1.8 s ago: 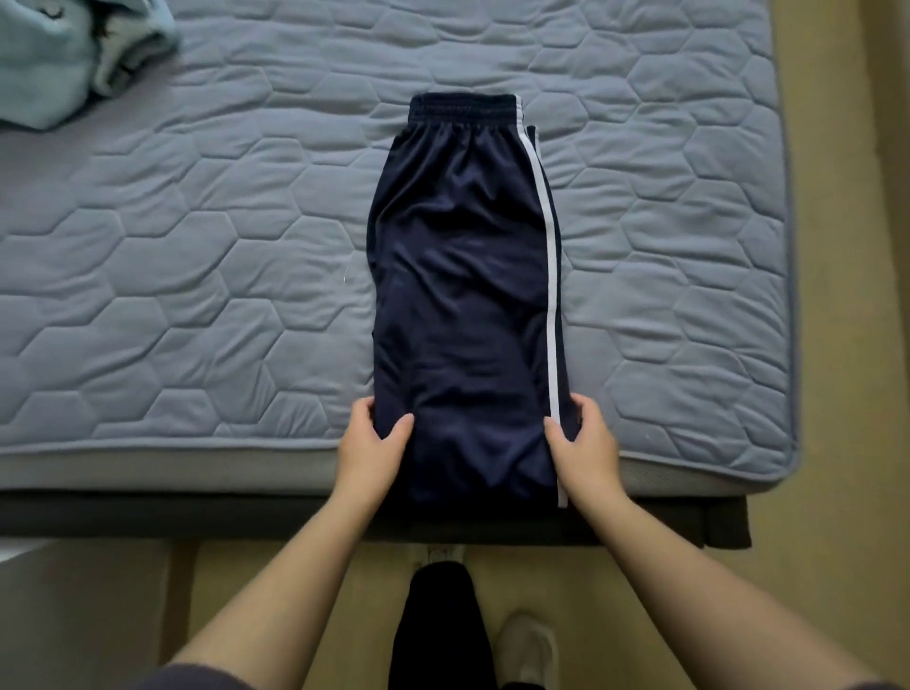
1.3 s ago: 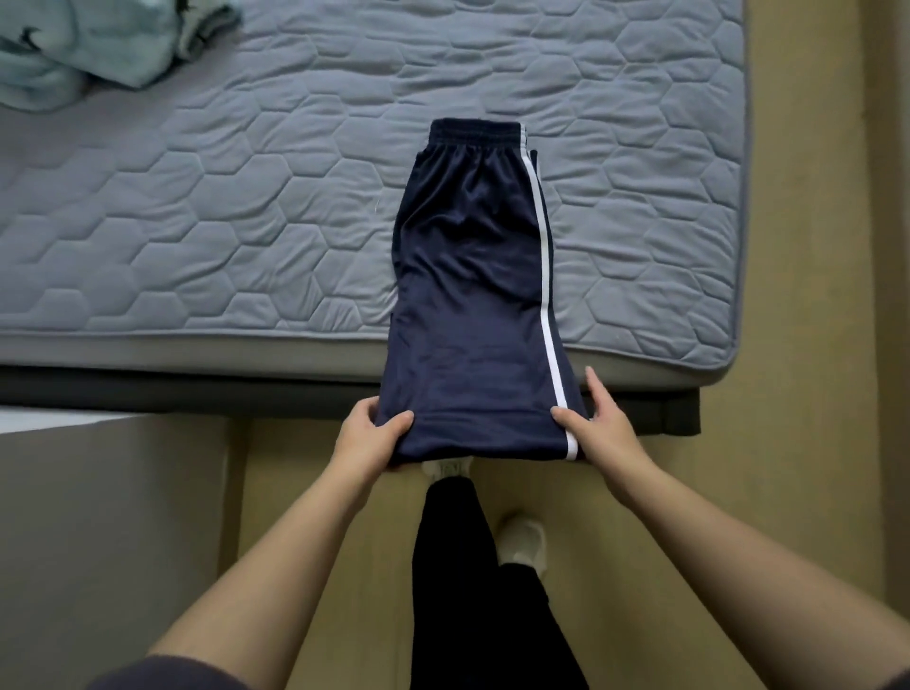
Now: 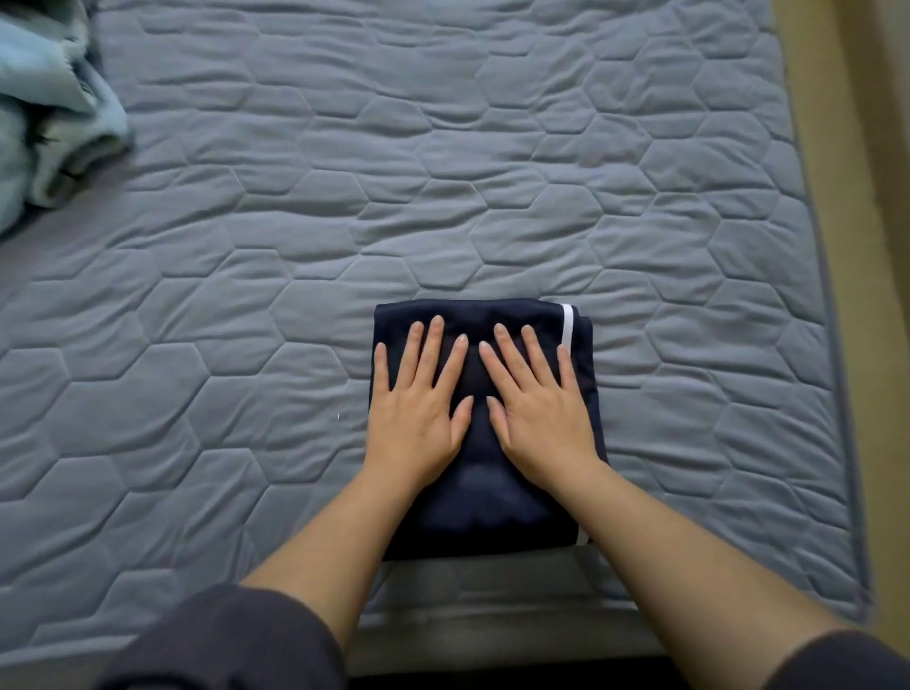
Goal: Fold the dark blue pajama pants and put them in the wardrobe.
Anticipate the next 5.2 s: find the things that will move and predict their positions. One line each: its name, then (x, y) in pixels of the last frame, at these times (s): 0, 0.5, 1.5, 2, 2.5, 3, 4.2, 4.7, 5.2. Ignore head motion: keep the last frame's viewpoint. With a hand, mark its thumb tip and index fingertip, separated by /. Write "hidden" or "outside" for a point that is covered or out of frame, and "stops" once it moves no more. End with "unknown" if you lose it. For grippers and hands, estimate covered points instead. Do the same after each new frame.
dark blue pajama pants with white side stripe: (483, 427) (481, 430) (492, 532) hidden hidden hidden hidden hidden hidden
left hand: (464, 399)/(455, 340) (423, 415)/(371, 378) (357, 567)/(375, 566) unknown
right hand: (491, 403)/(490, 346) (539, 425)/(595, 368) (666, 529)/(614, 559) unknown

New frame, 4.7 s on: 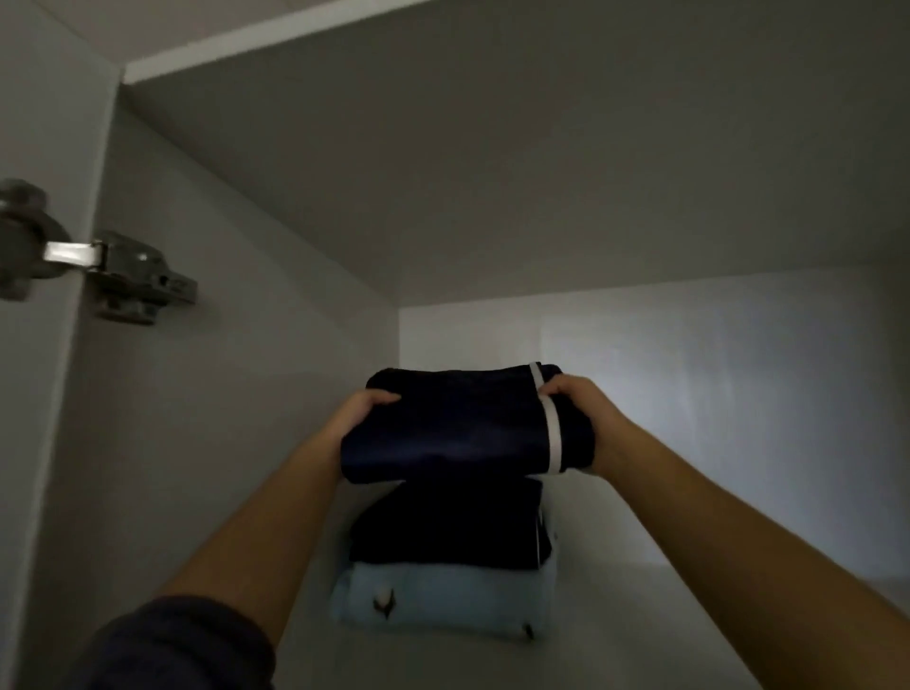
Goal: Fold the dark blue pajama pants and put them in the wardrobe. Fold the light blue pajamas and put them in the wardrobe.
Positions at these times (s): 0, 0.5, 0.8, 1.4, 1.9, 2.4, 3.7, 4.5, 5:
dark blue pajama pants with white side stripe: (462, 424) (456, 488) (457, 492) (456, 499) (456, 499) (456, 499) (456, 499) hidden hidden
left hand: (400, 404)/(411, 411) (416, 470)/(420, 483) (413, 479)/(418, 471) (440, 428)/(431, 398) (461, 492)/(448, 468) (455, 496)/(443, 475) (502, 521)/(490, 510) unknown
right hand: (533, 399)/(522, 407) (507, 465)/(503, 483) (508, 483)/(515, 465) (484, 444)/(499, 408) (478, 501)/(501, 470) (464, 492)/(478, 484) (527, 504)/(536, 466) unknown

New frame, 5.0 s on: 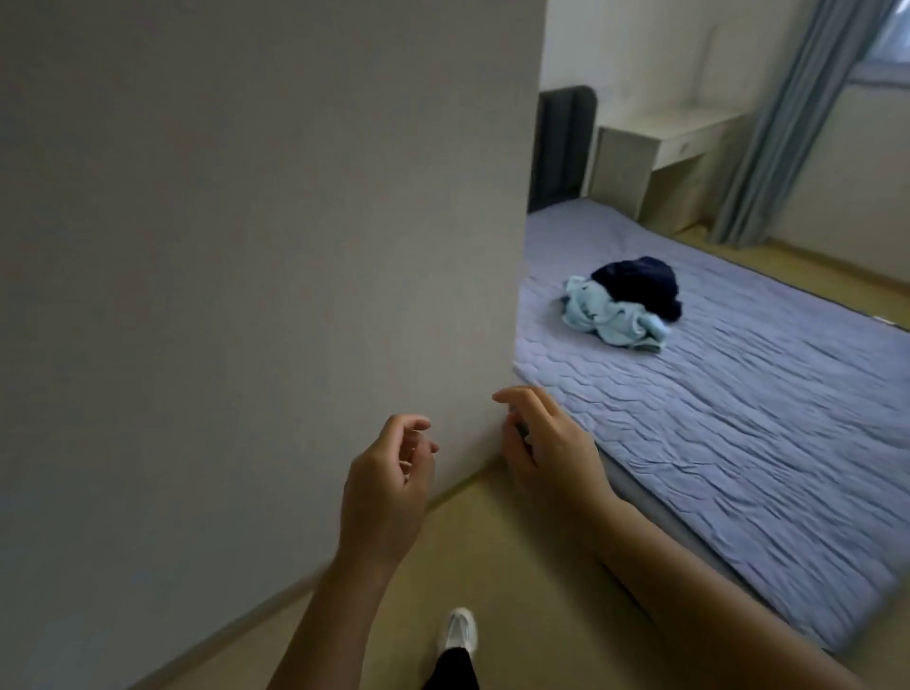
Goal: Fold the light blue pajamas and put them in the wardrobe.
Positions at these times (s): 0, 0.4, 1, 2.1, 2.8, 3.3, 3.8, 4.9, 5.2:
light blue patterned fleece pajama top: (611, 317) (611, 317) (611, 317) (608, 314) (618, 287) (648, 206) (768, 169) (729, 436) (721, 414)
dark navy fleece garment with white piping: (640, 285) (640, 285) (640, 285) (640, 285) (640, 285) (640, 285) (640, 285) (682, 370) (673, 373)
left hand: (424, 440)/(434, 427) (587, 297)/(595, 295) (621, 316)/(625, 315) (603, 333)/(610, 330) (621, 275)/(629, 278) (654, 140)/(669, 142) (853, 68)/(878, 55) (690, 374)/(683, 348) (665, 336)/(668, 334)
right hand: (506, 424)/(496, 400) (643, 307)/(642, 296) (669, 327)/(672, 321) (622, 384)/(634, 367) (648, 313)/(658, 301) (713, 202)/(715, 196) (862, 127)/(866, 127) (727, 426)/(725, 431) (710, 399)/(716, 405)

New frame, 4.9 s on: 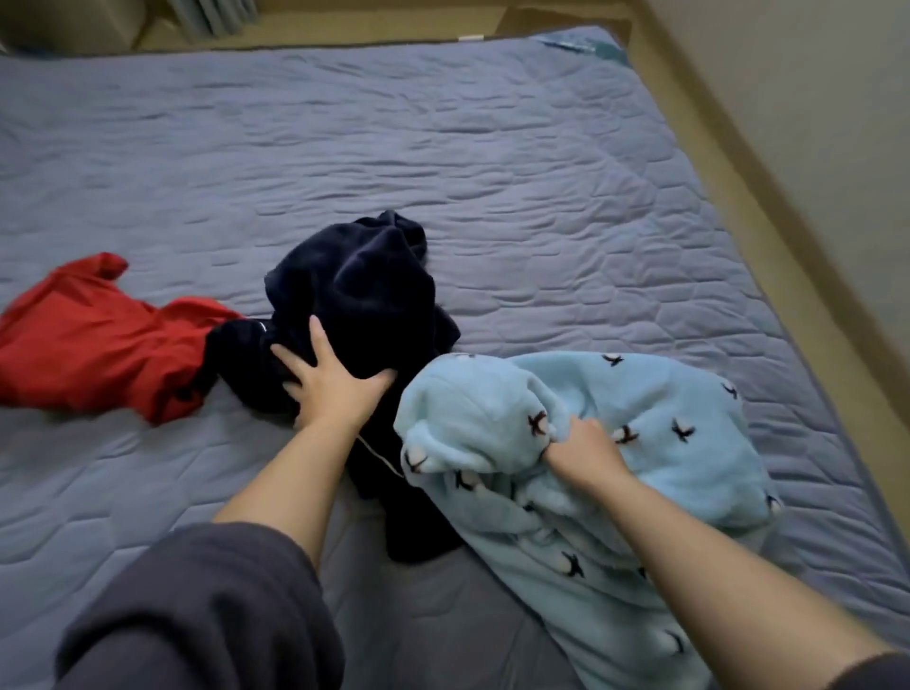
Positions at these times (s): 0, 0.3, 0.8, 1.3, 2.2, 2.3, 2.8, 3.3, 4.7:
light blue patterned fleece pajama top: (583, 477) (552, 464) (421, 465) (566, 449) hidden hidden hidden hidden (694, 524)
dark navy fleece garment with white piping: (355, 334) (364, 351) (86, 296) (79, 355) stops
left hand: (390, 375)/(320, 323) (254, 344)/(256, 323) outside (419, 470)/(304, 328) unknown
right hand: (545, 434)/(541, 435) (481, 419)/(490, 406) (293, 367)/(314, 371) (557, 117)/(555, 132) unknown

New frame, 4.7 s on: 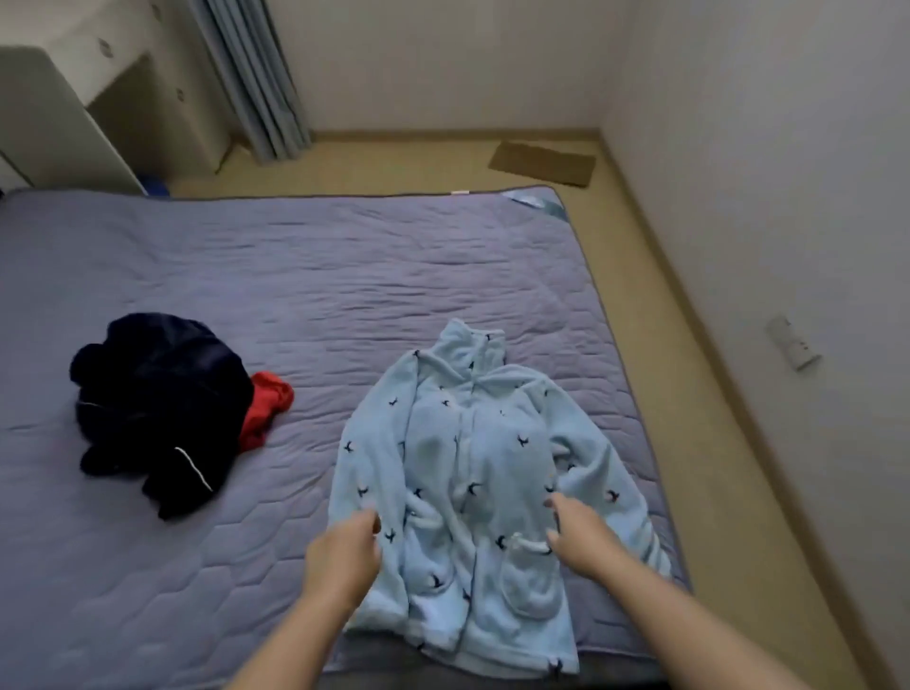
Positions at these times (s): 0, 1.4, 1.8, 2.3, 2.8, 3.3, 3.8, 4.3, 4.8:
light blue patterned fleece pajama top: (476, 498) (474, 504) (472, 510) (471, 510) (472, 514) (471, 517) (475, 512) (479, 519) (479, 521)
left hand: (372, 530)/(376, 532) (373, 674)/(381, 632) (415, 689)/(402, 659) (373, 623)/(381, 596) outside outside/(318, 673) outside (504, 685)/(509, 685) outside/(469, 685)
right hand: (546, 523)/(543, 495) (596, 660)/(607, 609) outside/(494, 654) (481, 656)/(486, 639) (459, 681)/(464, 672) outside outside (622, 677)/(626, 679) (600, 688)/(596, 652)

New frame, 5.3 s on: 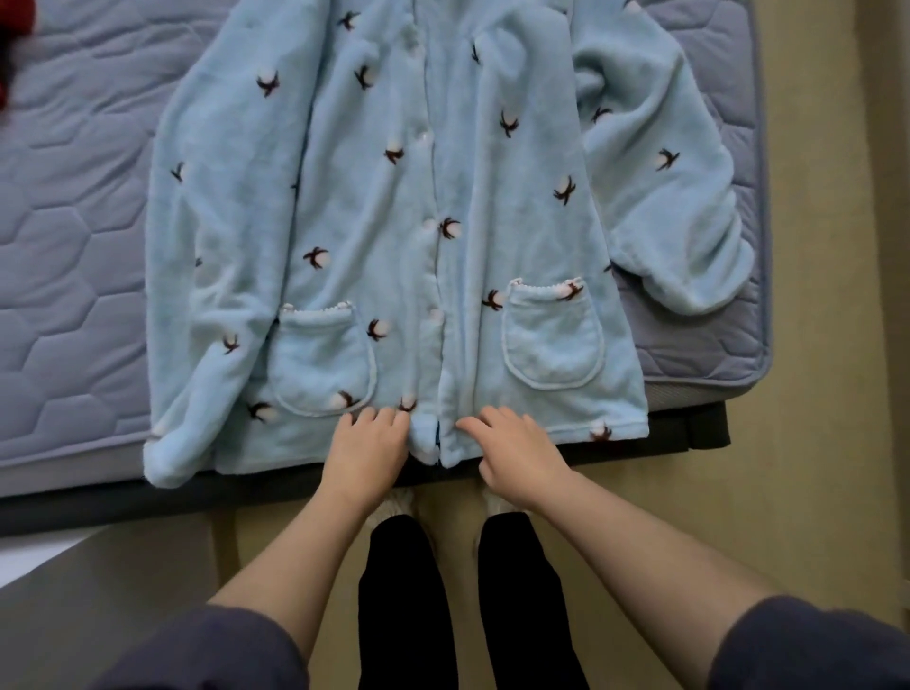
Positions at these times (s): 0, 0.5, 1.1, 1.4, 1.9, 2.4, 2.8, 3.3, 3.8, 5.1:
light blue patterned fleece pajama top: (434, 228) (426, 203) (409, 191) (300, 162) (153, 72) (336, 97) (323, 94) (268, 70) (140, 55) (337, 165)
left hand: (381, 460)/(388, 447) (383, 462)/(382, 456) (166, 388)/(120, 343) outside outside (42, 154)/(44, 167) (217, 128)/(220, 146) (29, 102)/(27, 103) outside (228, 405)/(222, 396)
right hand: (482, 451)/(458, 415) (477, 449)/(478, 460) (312, 365)/(323, 341) (209, 309)/(237, 281) (94, 110)/(124, 84) outside outside outside outside (300, 310)/(308, 264)

